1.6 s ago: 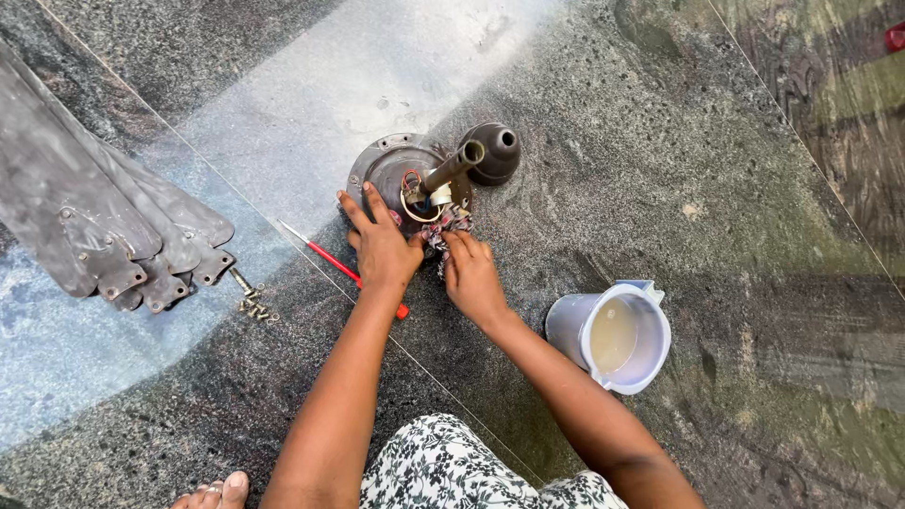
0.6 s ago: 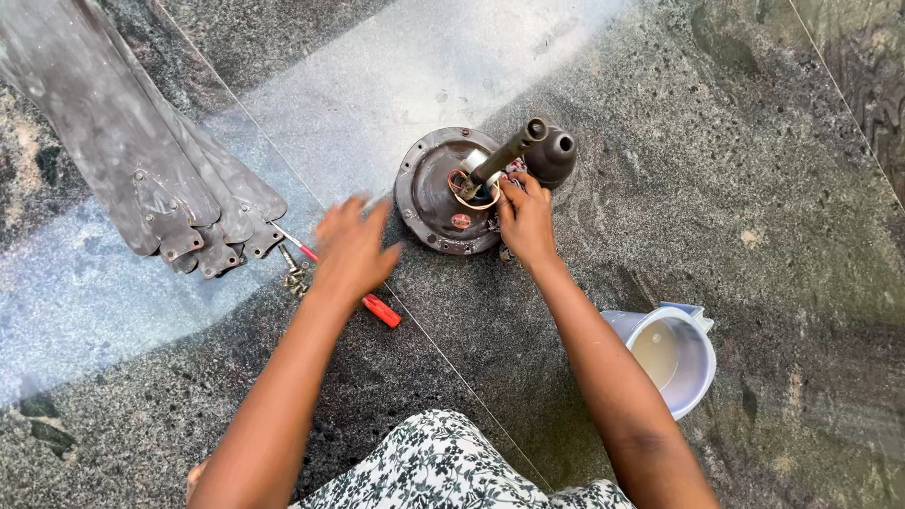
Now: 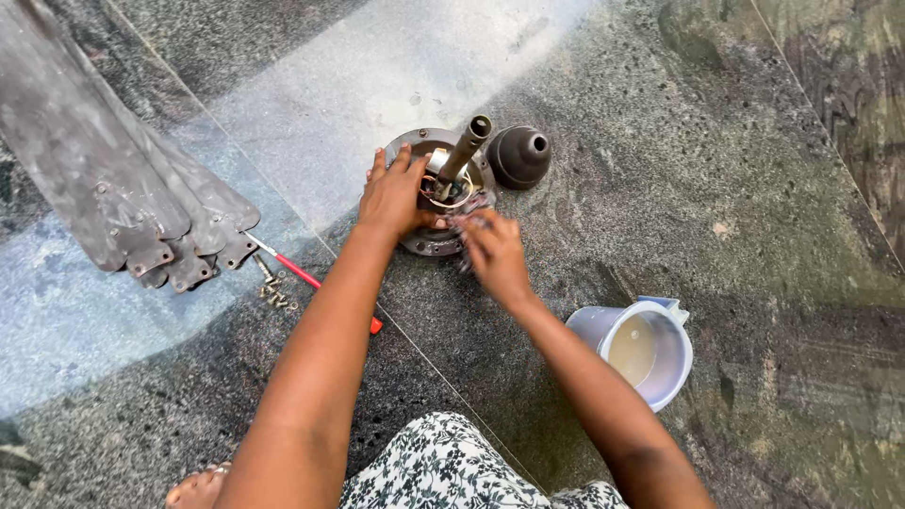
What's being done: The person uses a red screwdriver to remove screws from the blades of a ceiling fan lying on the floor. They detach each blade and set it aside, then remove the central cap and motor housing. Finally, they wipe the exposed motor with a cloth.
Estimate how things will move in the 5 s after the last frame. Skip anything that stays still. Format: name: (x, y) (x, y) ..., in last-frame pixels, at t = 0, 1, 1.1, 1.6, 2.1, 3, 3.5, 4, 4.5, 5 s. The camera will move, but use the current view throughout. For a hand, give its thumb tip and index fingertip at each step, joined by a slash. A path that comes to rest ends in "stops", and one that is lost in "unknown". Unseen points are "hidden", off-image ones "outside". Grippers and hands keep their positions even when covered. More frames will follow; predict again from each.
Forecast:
ceiling fan motor with downrod: (438, 191) (437, 193) (435, 193) (430, 179) (437, 190) (427, 196) (431, 195) (429, 191) (429, 194) (421, 196)
patterned cloth rag: (470, 226) (487, 178) (479, 158) (448, 236) (472, 161) (462, 183) (458, 233) (448, 258) (464, 249) (459, 219)
left hand: (435, 230)/(426, 154) (448, 227)/(425, 157) (447, 228)/(426, 156) (452, 217)/(409, 156) (426, 208)/(375, 144) (428, 237)/(392, 144) (423, 229)/(392, 149) (422, 226)/(387, 148) (423, 231)/(390, 154) (403, 231)/(366, 190)
right hand: (466, 237)/(463, 220) (492, 190)/(494, 166) (480, 177)/(477, 147) (443, 266)/(448, 241) (476, 188)/(473, 164) (467, 208)/(467, 172) (471, 236)/(464, 207) (449, 253)/(464, 229) (460, 200)/(464, 172) (468, 230)/(461, 193)

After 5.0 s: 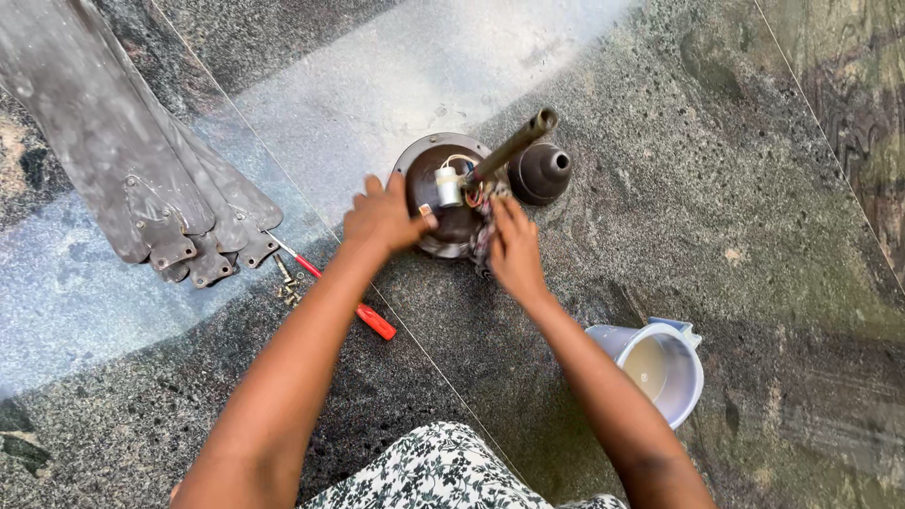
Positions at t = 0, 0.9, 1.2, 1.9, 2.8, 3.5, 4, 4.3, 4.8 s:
ceiling fan motor with downrod: (447, 195) (426, 213) stops
patterned cloth rag: (485, 219) (429, 259) (470, 192) (462, 204) (486, 203) (480, 225) (466, 267) (463, 207) (478, 210)
left hand: (427, 228)/(394, 186) (399, 237)/(353, 182) (415, 257)/(408, 165) (418, 250)/(406, 161) (428, 252)/(406, 165) (428, 250)/(403, 167) (429, 249)/(400, 164) (431, 249)/(401, 166) (420, 250)/(403, 165)
right hand: (492, 231)/(489, 195) (439, 282)/(424, 257) (457, 223)/(458, 195) (451, 231)/(448, 203) (483, 229)/(485, 198) (480, 218)/(487, 190) (489, 219)/(491, 212) (472, 172)/(478, 153) (482, 237)/(487, 210)

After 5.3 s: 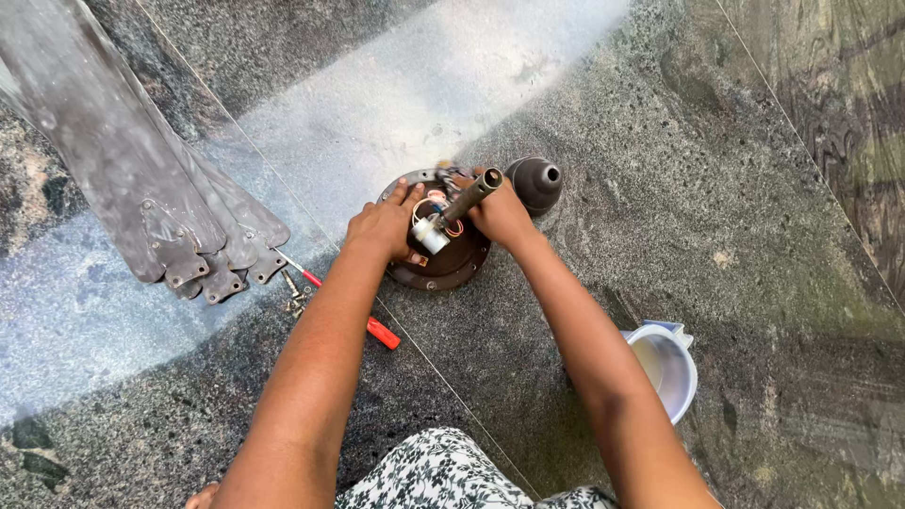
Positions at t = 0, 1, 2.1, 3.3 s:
patterned cloth rag: (455, 178) (479, 205) (467, 260) (484, 234)
left hand: (413, 268)/(421, 186) (415, 257)/(416, 181) (435, 253)/(406, 181) (396, 233)/(384, 224)
right hand: (460, 200)/(457, 181) (464, 243)/(469, 214) (461, 288)/(474, 253) (458, 252)/(469, 228)

